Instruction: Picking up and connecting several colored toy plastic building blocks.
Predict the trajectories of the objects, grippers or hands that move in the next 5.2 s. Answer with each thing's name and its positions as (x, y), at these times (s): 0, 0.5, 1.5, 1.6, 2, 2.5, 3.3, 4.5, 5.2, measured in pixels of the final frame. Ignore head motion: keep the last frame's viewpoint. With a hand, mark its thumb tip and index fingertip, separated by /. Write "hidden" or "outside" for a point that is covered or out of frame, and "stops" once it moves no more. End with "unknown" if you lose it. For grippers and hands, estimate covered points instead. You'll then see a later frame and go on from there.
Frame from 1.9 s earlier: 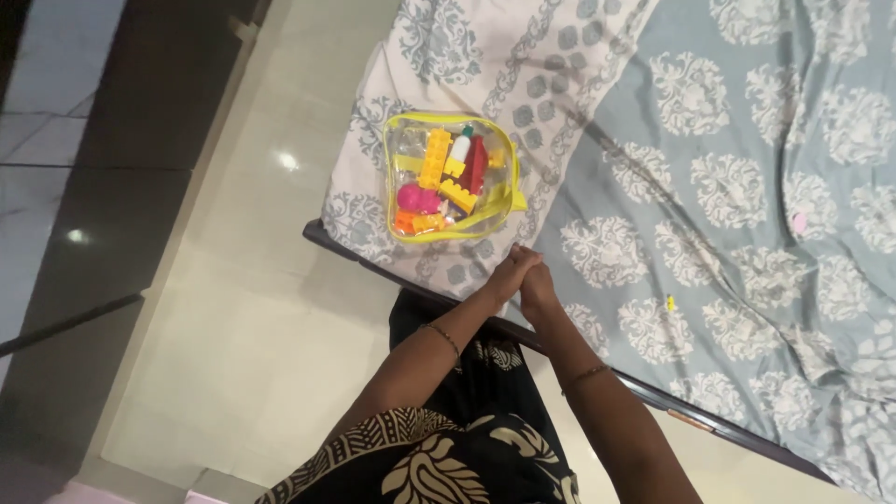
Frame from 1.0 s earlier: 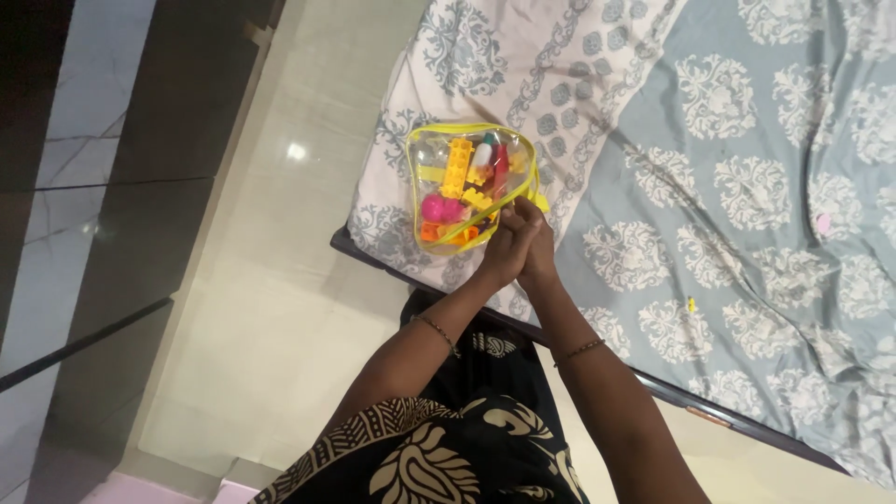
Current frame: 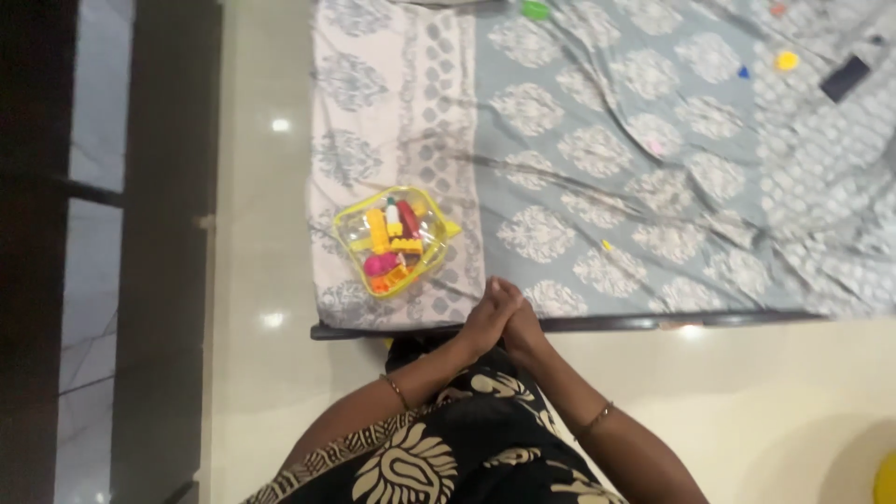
left hand: (517, 298)/(515, 294) (566, 330)/(561, 326) (515, 501)/outside outside outside outside/(216, 483) (166, 337)/(182, 320) (238, 92)/(291, 89) outside
right hand: (496, 287)/(487, 283) (539, 311)/(529, 300) (492, 496)/(482, 456) outside/(469, 471) outside/(381, 484) outside/(175, 486) (136, 319)/(175, 288) (253, 77)/(291, 83) outside

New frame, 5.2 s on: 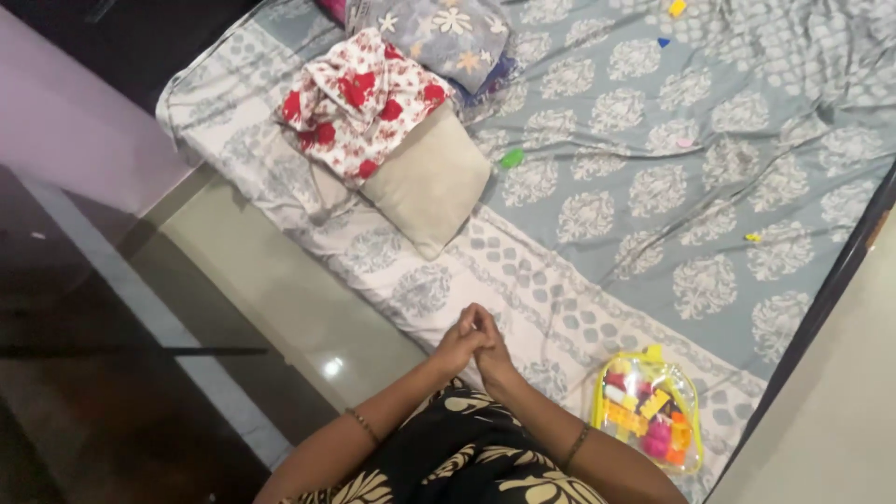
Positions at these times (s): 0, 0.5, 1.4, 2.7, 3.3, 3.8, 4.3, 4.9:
small green translucent plastic case: (511, 158) (511, 158) (511, 158) (524, 162) (507, 216) (519, 238) (534, 269) (588, 273)
left hand: (488, 333)/(485, 303) (529, 286)/(533, 287) (509, 170)/(509, 176) (526, 166)/(524, 160) (507, 209)/(509, 208) (517, 243)/(524, 235) (529, 286)/(532, 261) (571, 294)/(581, 256)
right hand: (471, 324)/(473, 303) (511, 276)/(511, 259) (502, 165)/(501, 173) (517, 150)/(529, 158) (499, 214)/(514, 214) (500, 250)/(528, 234) (515, 284)/(543, 261) (579, 285)/(608, 261)

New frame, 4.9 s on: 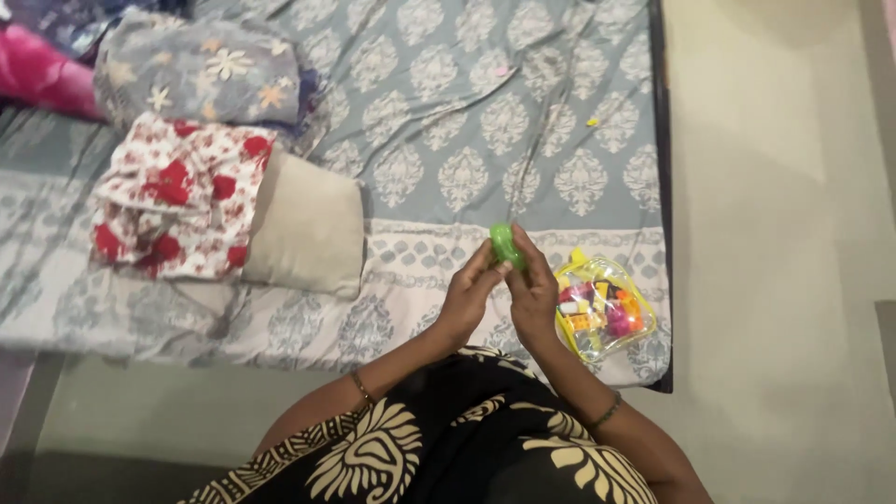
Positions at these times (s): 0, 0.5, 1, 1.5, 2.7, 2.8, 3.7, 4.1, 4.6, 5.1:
small green translucent plastic case: (505, 246) (508, 275) (525, 323) (511, 330) (522, 307) (522, 308) (512, 353) (519, 345) (658, 396) (830, 493)
left hand: (504, 274)/(490, 235) (503, 267)/(514, 256) (524, 337)/(544, 307) (514, 349)/(535, 321) (517, 333)/(536, 279) (519, 335)/(538, 278) (514, 376)/(522, 344) (523, 367)/(540, 323) (621, 355)/(641, 341) (751, 414)/(763, 410)
right hand: (505, 263)/(515, 230) (510, 296)/(531, 263) (510, 331)/(540, 316) (502, 337)/(527, 332) (548, 338)/(547, 308) (543, 335)/(549, 311) (506, 368)/(534, 349) (523, 358)/(548, 350) (626, 414)/(640, 431) (771, 494)/outside

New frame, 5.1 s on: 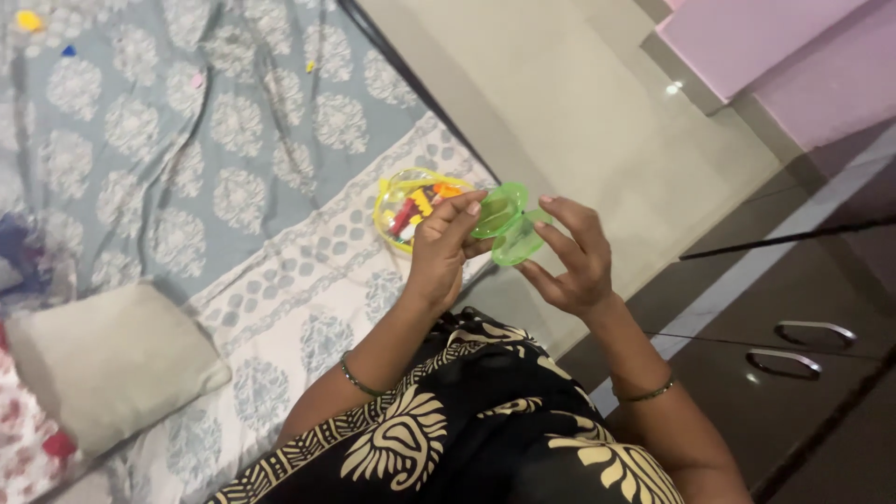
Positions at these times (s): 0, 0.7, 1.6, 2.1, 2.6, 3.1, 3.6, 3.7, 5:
clear yellow-trimmed bag of toy blocks: (420, 210) (420, 210) (420, 210) (420, 210) (420, 210) (420, 210) (420, 210) (420, 210) (401, 218)
small green translucent plastic case: (510, 224) (670, 187) (751, 42) outside outside outside (475, 102) (461, 117) (407, 188)
left hand: (472, 208)/(486, 197) (657, 154)/(661, 163) (749, 54)/(755, 26) outside outside outside (474, 96)/(462, 111) (459, 112)/(448, 128) (399, 150)/(391, 187)
right hand: (514, 256)/(538, 226) (651, 222)/(719, 149) (739, 55)/(764, 21) outside outside outside (481, 96)/(472, 100) (465, 110)/(459, 114) (410, 179)/(402, 186)

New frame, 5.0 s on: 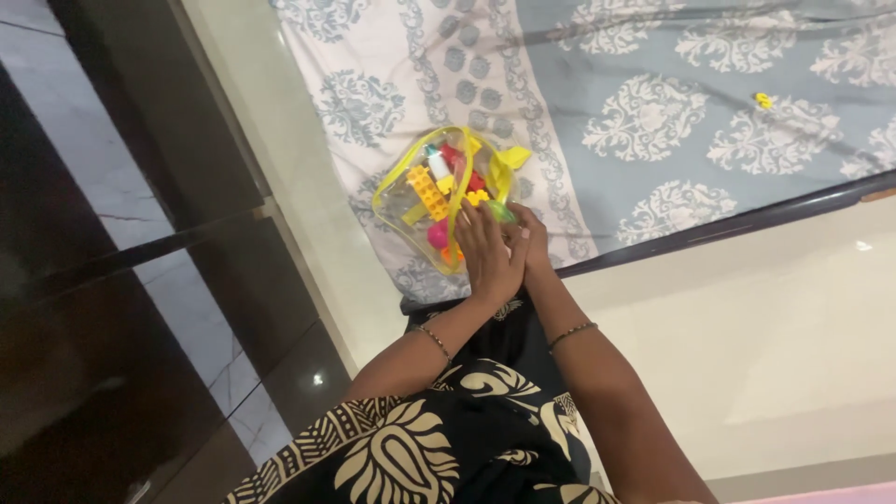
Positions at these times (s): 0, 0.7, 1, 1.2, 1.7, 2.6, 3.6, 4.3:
small green translucent plastic case: (500, 213) (467, 210) (452, 209) (442, 208) stops
left hand: (527, 235)/(483, 203) (524, 238)/(479, 201) (512, 230)/(466, 195) (509, 237)/(469, 203) (541, 278)/(508, 214) (617, 480)/(612, 423) outside outside
right hand: (507, 222)/(507, 205) (479, 223)/(474, 214) (473, 222)/(467, 214) (498, 230)/(489, 224) (494, 241)/(490, 235) (608, 419)/(602, 379) outside outside

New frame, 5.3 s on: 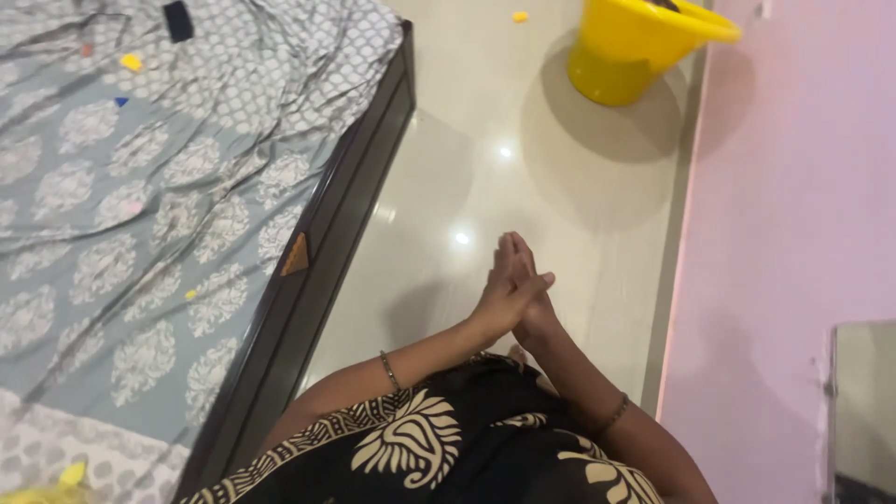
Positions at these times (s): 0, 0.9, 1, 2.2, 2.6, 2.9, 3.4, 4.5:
left hand: (552, 279)/(508, 239) (607, 149)/(558, 150) (596, 126)/(558, 131) outside outside outside outside outside
right hand: (513, 281)/(506, 277) (591, 161)/(562, 160) (587, 138)/(564, 136) outside outside outside outside outside

